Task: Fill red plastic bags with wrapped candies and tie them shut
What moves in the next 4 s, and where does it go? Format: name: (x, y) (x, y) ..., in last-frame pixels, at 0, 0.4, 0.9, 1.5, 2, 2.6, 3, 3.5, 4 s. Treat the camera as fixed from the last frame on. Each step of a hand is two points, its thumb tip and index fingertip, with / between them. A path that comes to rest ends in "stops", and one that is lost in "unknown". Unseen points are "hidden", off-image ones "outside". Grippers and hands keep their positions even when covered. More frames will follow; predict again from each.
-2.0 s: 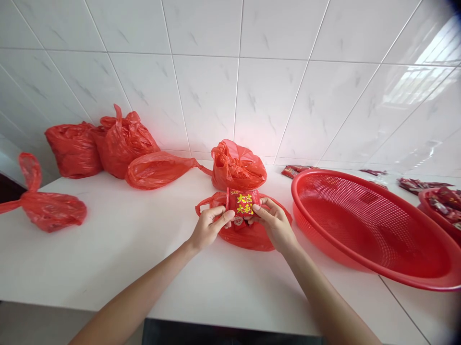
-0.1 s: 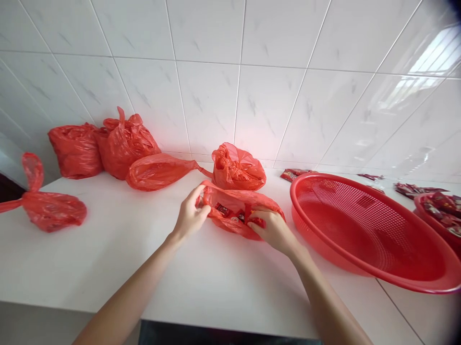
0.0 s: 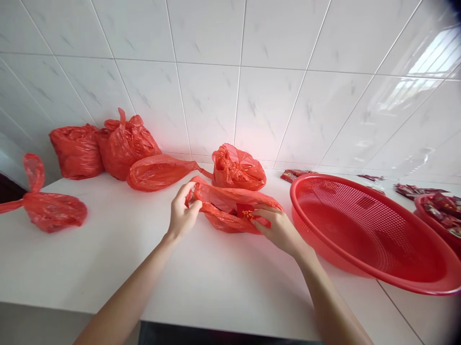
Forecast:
red packet with gold characters: (247, 214) (228, 217) (228, 217) hidden hidden hidden hidden hidden hidden
red plastic bag with candies: (232, 210) (227, 215) (226, 214) (225, 209) (224, 208) (219, 208) (217, 211) (218, 206) (219, 216)
left hand: (199, 202)/(202, 185) (206, 199)/(201, 183) (201, 193)/(202, 193) (213, 164)/(213, 160) (190, 177)/(188, 167) (228, 175)/(230, 153) (223, 162)/(222, 150) (214, 157)/(213, 144) (221, 164)/(222, 152)
right hand: (256, 219)/(249, 219) (251, 216)/(255, 194) (261, 201)/(259, 205) (254, 165)/(253, 170) (254, 170)/(252, 167) (239, 184)/(234, 160) (228, 186)/(230, 162) (240, 168)/(234, 172) (231, 180)/(228, 180)

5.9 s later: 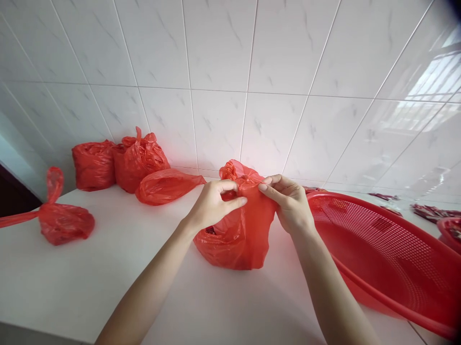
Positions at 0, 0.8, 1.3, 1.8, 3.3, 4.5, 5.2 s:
red plastic bag with candies: (236, 235) (235, 232) (250, 225) (243, 233) (241, 234) (248, 232) (250, 234)
left hand: (249, 199)/(247, 198) (246, 192)/(246, 192) (219, 180)/(226, 165) (232, 184)/(238, 172) (219, 194)/(223, 199) (237, 188)/(240, 187) (240, 186)/(240, 189)
right hand: (263, 186)/(266, 186) (257, 192)/(252, 186) (274, 175)/(274, 186) (232, 212)/(232, 214) (232, 201)/(239, 213) (245, 189)/(247, 191) (240, 195)/(243, 195)

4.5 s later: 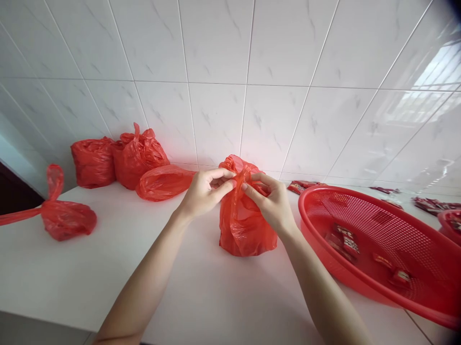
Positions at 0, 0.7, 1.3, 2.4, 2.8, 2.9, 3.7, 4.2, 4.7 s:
red plastic bag with candies: (246, 225) (248, 227) (249, 222) (247, 220) (239, 219) (239, 222) (243, 222) (230, 233) (223, 238)
left hand: (235, 182)/(238, 181) (238, 180)/(238, 183) (235, 175)/(226, 189) (226, 174)/(225, 170) (212, 167)/(219, 168) (216, 171)/(225, 176) (229, 190)/(228, 190) (240, 180)/(240, 177) (220, 168)/(225, 164)
right hand: (243, 183)/(245, 185) (238, 189)/(241, 189) (253, 180)/(251, 188) (268, 174)/(261, 170) (274, 171)/(273, 162) (276, 170)/(276, 164) (289, 166)/(289, 160) (246, 187)/(243, 173) (248, 180)/(240, 190)

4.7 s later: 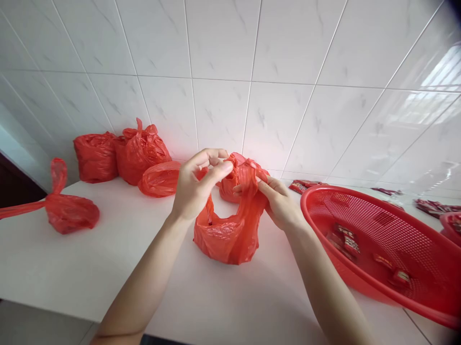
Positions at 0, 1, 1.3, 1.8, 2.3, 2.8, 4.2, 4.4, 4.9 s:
red plastic bag with candies: (228, 234) (231, 230) (237, 231) (238, 229) (238, 229) (240, 228) (242, 231) (242, 229) (243, 223)
left hand: (226, 165)/(231, 160) (217, 182)/(222, 167) (234, 181)/(237, 172) (247, 182)/(243, 171) (245, 182)/(238, 187) (244, 183)/(245, 175) (235, 188)/(235, 193) (234, 184)/(240, 186) (228, 174)/(229, 170)
right hand: (253, 178)/(244, 187) (263, 172)/(266, 185) (255, 175)/(255, 186) (245, 197)/(248, 201) (249, 197)/(240, 178) (252, 190)/(241, 185) (246, 195)/(243, 192) (248, 191)/(244, 190) (260, 196)/(261, 197)

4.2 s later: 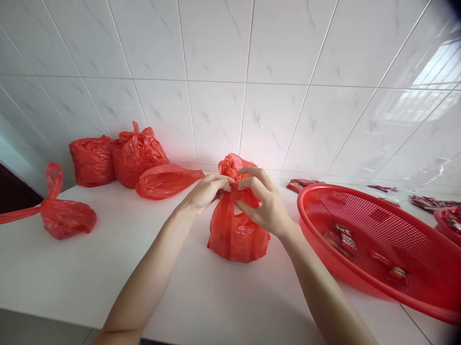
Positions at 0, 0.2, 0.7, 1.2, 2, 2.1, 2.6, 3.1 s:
red plastic bag with candies: (238, 232) (238, 230) (240, 224) (238, 220) (237, 220) (238, 223) (233, 231) (232, 235)
left hand: (231, 190)/(231, 194) (231, 185)/(236, 187) (225, 176)/(226, 171) (218, 182)/(214, 178) (249, 193)/(249, 185) (251, 190)/(250, 187) (233, 170)/(230, 168) (223, 164)/(220, 161)
right hand: (242, 196)/(239, 193) (244, 191)/(240, 191) (256, 197)/(257, 198) (270, 227)/(267, 231) (254, 181)/(255, 187) (252, 185)/(253, 181) (228, 214)/(229, 221) (224, 212)/(226, 220)

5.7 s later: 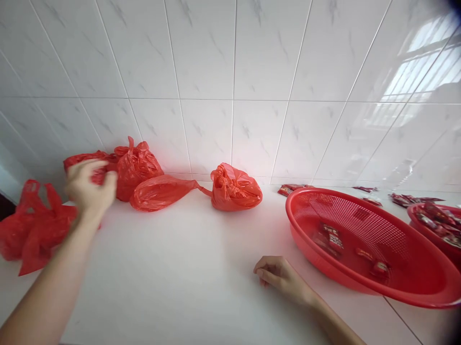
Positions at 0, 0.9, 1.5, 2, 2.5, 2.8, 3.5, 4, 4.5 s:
red bag stuffed with crumpled red bags: (236, 189) (236, 186) (240, 193) (238, 201) (242, 199) (244, 198) (248, 199) (247, 201) (244, 201)
left hand: (120, 174)/(117, 166) (236, 177)/(234, 180) (238, 197)/(241, 186) (235, 204)/(238, 190) (237, 181)/(236, 188) (241, 200)/(232, 200) (231, 185)/(230, 175) (230, 185)/(230, 177) (229, 187)/(229, 187)
right hand: (257, 270)/(257, 279) (258, 268)/(257, 274) (260, 262)/(255, 257) (247, 224)/(248, 209) (248, 222)/(255, 209) (255, 214)/(261, 201) (251, 219)/(251, 203) (249, 218)/(251, 217) (254, 215)/(255, 215)

